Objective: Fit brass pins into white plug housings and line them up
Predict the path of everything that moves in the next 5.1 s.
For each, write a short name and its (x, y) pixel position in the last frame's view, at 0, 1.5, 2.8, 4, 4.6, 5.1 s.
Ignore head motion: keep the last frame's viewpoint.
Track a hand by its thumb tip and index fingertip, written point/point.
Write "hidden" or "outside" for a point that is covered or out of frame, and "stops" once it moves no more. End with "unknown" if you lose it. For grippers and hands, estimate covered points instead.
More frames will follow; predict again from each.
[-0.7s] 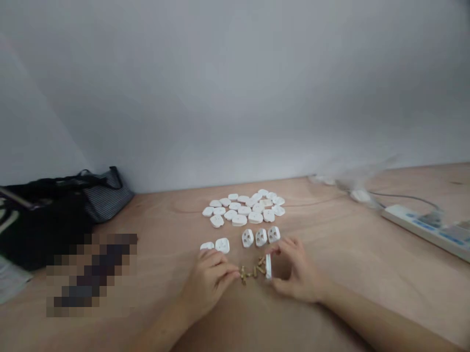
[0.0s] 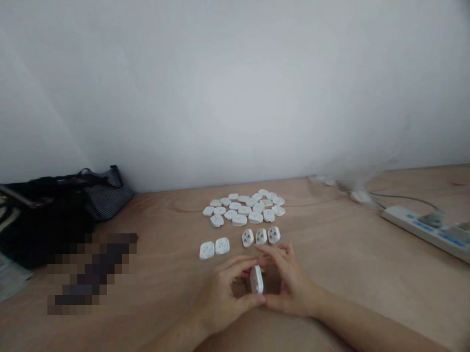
white plug housing: (257, 280) (236, 243) stops
white plug housing: (248, 238) (251, 242) (269, 270) (276, 274) (283, 262) (268, 240)
white plug housing: (261, 237) (261, 237) (261, 237) (261, 237) (261, 237) (238, 242)
left hand: (265, 302)/(264, 264) (254, 252)/(255, 231) (271, 287)/(265, 257) (270, 276)/(268, 278) (262, 254)/(262, 230) (239, 254)/(242, 231)
right hand: (258, 300)/(256, 248) (276, 282)/(273, 270) (275, 297)/(266, 279) (284, 295)/(270, 269) (287, 277)/(282, 258) (268, 252)/(264, 234)

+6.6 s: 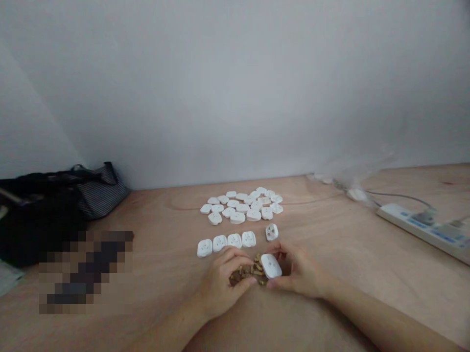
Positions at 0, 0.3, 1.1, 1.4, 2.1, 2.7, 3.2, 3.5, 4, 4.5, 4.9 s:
white plug housing: (271, 266) (274, 259) (262, 234) (262, 236) (262, 236) (262, 236) (262, 236) (262, 236) (262, 236) (267, 234) (268, 232)
white plug housing: (272, 232) (272, 232) (272, 232) (272, 232) (284, 240) (276, 263) (275, 264) (283, 246) (278, 235) (280, 233) (281, 232)
pile of brass pins: (250, 272) (250, 272) (250, 272) (250, 272) (250, 272) (250, 272) (250, 272) (250, 272) (250, 272) (250, 272) (261, 271)
left hand: (253, 278)/(255, 269) (252, 274)/(254, 271) (243, 266)/(246, 244) unknown
right hand: (269, 286)/(267, 257) (274, 274)/(265, 245) (261, 245)/(261, 230) (266, 248)/(260, 223) (285, 250)/(283, 239) (277, 283)/(272, 255) (278, 280)/(267, 262) (283, 258)/(273, 234) (278, 244)/(278, 232) (274, 260)/(265, 237) (273, 292)/(259, 244)

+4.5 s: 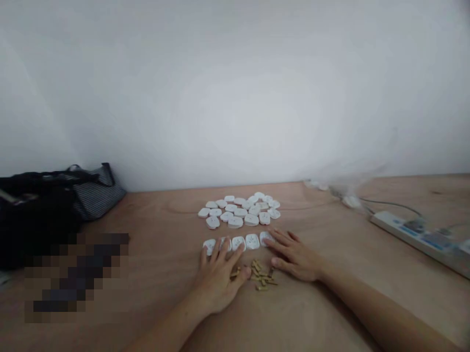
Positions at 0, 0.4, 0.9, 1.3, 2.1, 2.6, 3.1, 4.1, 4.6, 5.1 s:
white plug housing: (209, 246) (210, 247) (210, 247) (210, 247) (235, 266) (247, 272) (254, 266) (253, 272) (255, 266) (256, 268)
pile of brass pins: (256, 275) (261, 274) (253, 266) (240, 267) stops
brass pin: hidden hidden hidden hidden hidden hidden (230, 269) (248, 271) (251, 263) (252, 267)
left hand: (249, 271)/(244, 245) (256, 327)/(263, 274) (242, 303)/(249, 263) (231, 304)/(237, 265) (235, 279)/(232, 241) (240, 281)/(239, 258) (229, 268)/(229, 273) (249, 274)/(248, 280) (234, 269)/(237, 267) (229, 281)/(234, 269)
right hand: (272, 265)/(263, 242) (270, 297)/(257, 249) unknown

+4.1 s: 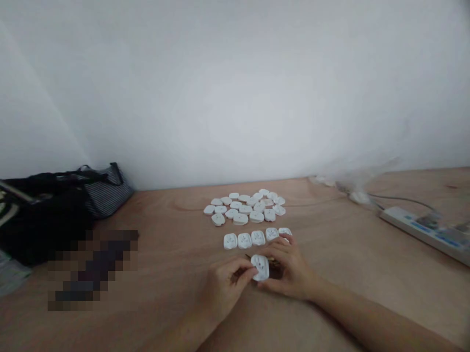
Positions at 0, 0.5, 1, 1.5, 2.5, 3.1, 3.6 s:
brass pin: hidden hidden hidden (244, 257) (255, 261) stops
left hand: (255, 270)/(255, 275) (240, 264)/(244, 263) (235, 276)/(241, 265) (238, 258)/(242, 260) (250, 264)/(254, 264) (253, 269)/(262, 259) (264, 295)/(262, 261)
right hand: (259, 289)/(256, 261) (261, 283)/(258, 256) (262, 285)/(258, 256) (261, 289)/(255, 258) (261, 297)/(254, 261) (260, 296)/(254, 260) (262, 305)/(258, 260)

